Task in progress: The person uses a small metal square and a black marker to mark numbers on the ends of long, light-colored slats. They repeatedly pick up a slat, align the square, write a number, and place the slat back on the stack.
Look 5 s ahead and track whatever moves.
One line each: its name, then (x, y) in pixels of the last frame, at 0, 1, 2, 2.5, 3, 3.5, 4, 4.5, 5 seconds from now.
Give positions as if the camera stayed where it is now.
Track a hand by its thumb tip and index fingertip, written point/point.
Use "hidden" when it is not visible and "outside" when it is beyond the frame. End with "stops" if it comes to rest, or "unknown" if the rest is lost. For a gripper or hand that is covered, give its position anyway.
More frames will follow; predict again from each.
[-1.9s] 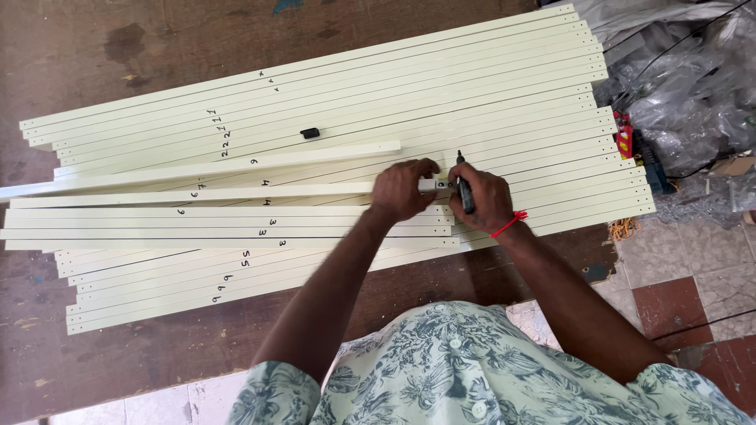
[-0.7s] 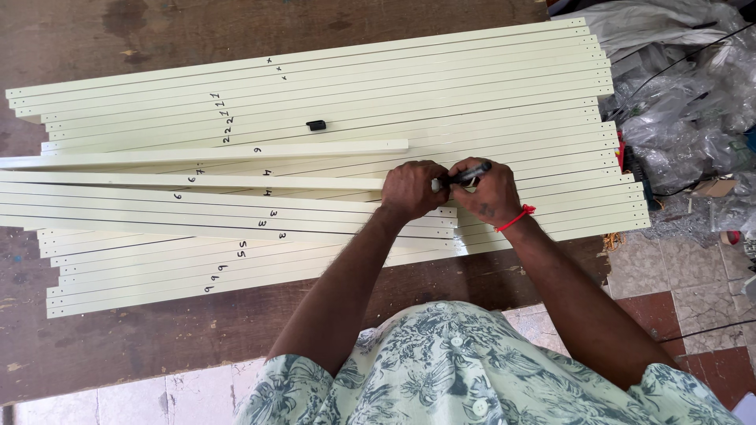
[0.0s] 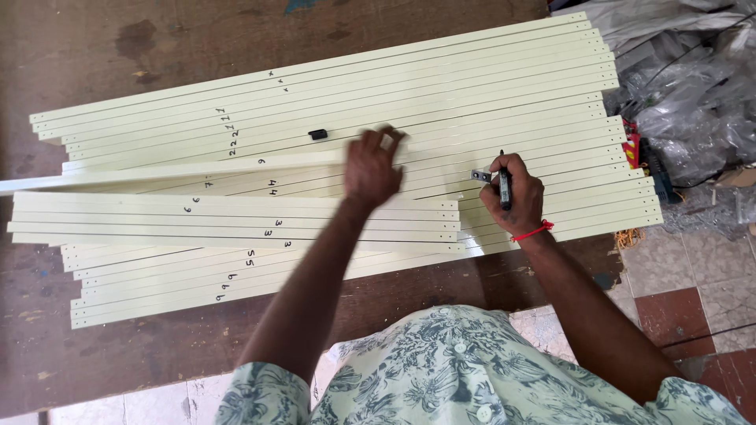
black marker: (504, 184) (488, 164) (461, 172) (470, 179) (494, 177) (480, 184) (472, 186) (493, 176) (473, 172)
small metal square bracket: (482, 176) (448, 177) (438, 180) (445, 180) (471, 177) (460, 181) (457, 180) (443, 178) (445, 180)
long cream channel slat: (201, 169) (230, 181) (224, 181) (230, 181) (237, 179) (240, 167) (238, 167) (227, 169) (224, 168)
left hand: (407, 169)/(407, 143) (448, 181)/(447, 172) (445, 185)/(441, 174) (442, 188)/(442, 172) (412, 190)/(417, 167) (415, 186)/(418, 173) (415, 187)/(417, 173) (456, 197)/(451, 164) (457, 200)/(450, 170)
right hand: (489, 186)/(495, 171) (467, 167)/(471, 168) (450, 180)/(449, 169) (462, 185)/(463, 167) (479, 185)/(484, 169) (471, 190)/(470, 176) (465, 190)/(462, 177) (474, 170)/(471, 160) (455, 177)/(461, 172)

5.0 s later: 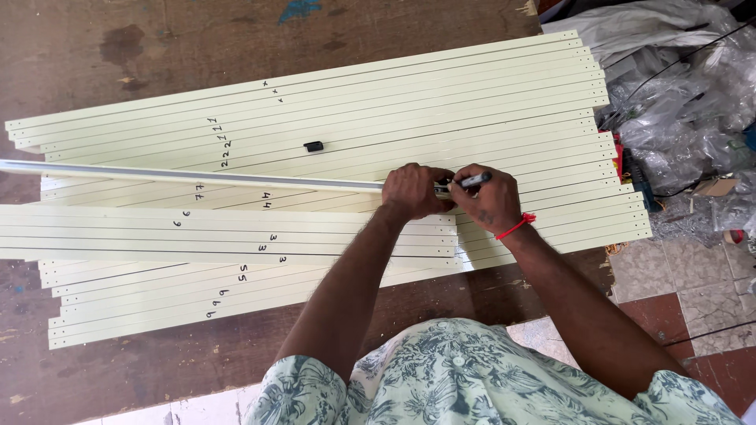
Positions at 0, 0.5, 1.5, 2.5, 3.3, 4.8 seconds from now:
black marker: (470, 182) (459, 178) (525, 210) (482, 204) (485, 207) (465, 200)
small metal square bracket: (442, 189) (438, 187) (505, 202) (462, 202) (452, 203) (449, 209)
long cream channel slat: (226, 215) (226, 215) (244, 209) (246, 195) (244, 197) (233, 196)
long cream channel slat: (220, 178) (217, 179) (241, 171) stops
left hand: (454, 209)/(447, 179) (452, 209)/(441, 183) (432, 204)/(417, 208) (424, 212)/(418, 198) (458, 218)/(456, 186) (459, 221)/(450, 194)
right hand: (452, 187)/(458, 182) (447, 191)/(445, 178) (513, 211)/(521, 199) (471, 213)/(474, 197) (477, 210)/(474, 194) (455, 205)/(457, 194)

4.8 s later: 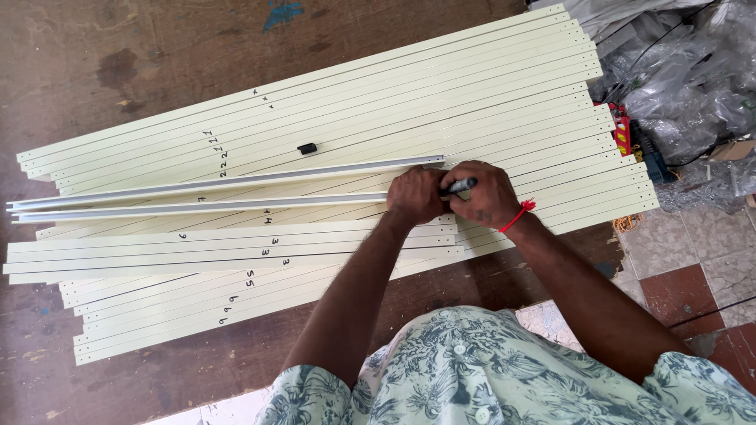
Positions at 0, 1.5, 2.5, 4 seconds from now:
black marker: (458, 187) (505, 198) (475, 201) (467, 187)
small metal square bracket: (445, 197) (483, 198) (457, 197) (446, 199)
long cream channel slat: (229, 207) (245, 188) stops
long cream channel slat: (230, 234) (259, 217) (253, 213) (233, 217)
left hand: (456, 208)/(445, 182) (428, 215)/(417, 185) (425, 209)/(424, 199) (453, 212)/(447, 187)
right hand: (449, 193)/(450, 182) (494, 205)/(498, 186) (467, 210)/(466, 195) (458, 200)/(454, 186)

